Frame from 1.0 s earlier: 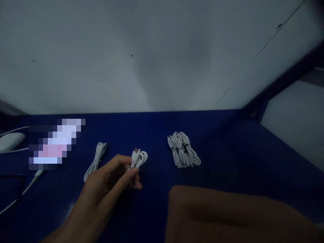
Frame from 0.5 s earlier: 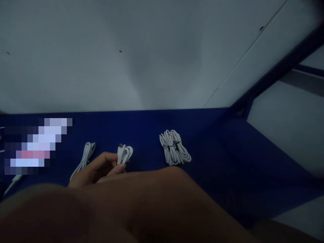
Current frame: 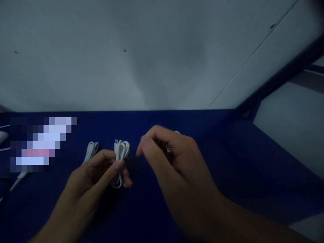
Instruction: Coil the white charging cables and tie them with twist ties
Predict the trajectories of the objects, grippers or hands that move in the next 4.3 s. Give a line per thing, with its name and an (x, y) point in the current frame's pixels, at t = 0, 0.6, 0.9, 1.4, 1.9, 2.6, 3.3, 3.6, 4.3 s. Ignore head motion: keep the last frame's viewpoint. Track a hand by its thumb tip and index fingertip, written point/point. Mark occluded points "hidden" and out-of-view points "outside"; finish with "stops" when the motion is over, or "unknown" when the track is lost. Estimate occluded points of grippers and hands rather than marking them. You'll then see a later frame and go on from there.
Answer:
coiled white charging cable with black twist tie: (119, 163) (123, 165) (124, 165) (121, 169) (126, 175) (128, 167) (125, 170) (125, 171) (131, 173)
left hand: (124, 160)/(124, 166) (129, 165)/(128, 175) (128, 169)/(128, 171) (116, 152)/(122, 142) (125, 171)/(132, 160) (126, 159)/(129, 141) (129, 167)/(125, 148) (131, 159)/(128, 147) (127, 174)/(129, 167)
right hand: (146, 140)/(145, 162) (128, 164)/(128, 188) (130, 166)/(133, 187) (129, 168)/(142, 190) (127, 174)/(134, 189) (134, 168)/(125, 178) (132, 166)/(143, 183) (137, 166)/(125, 177) (132, 167)/(142, 184)

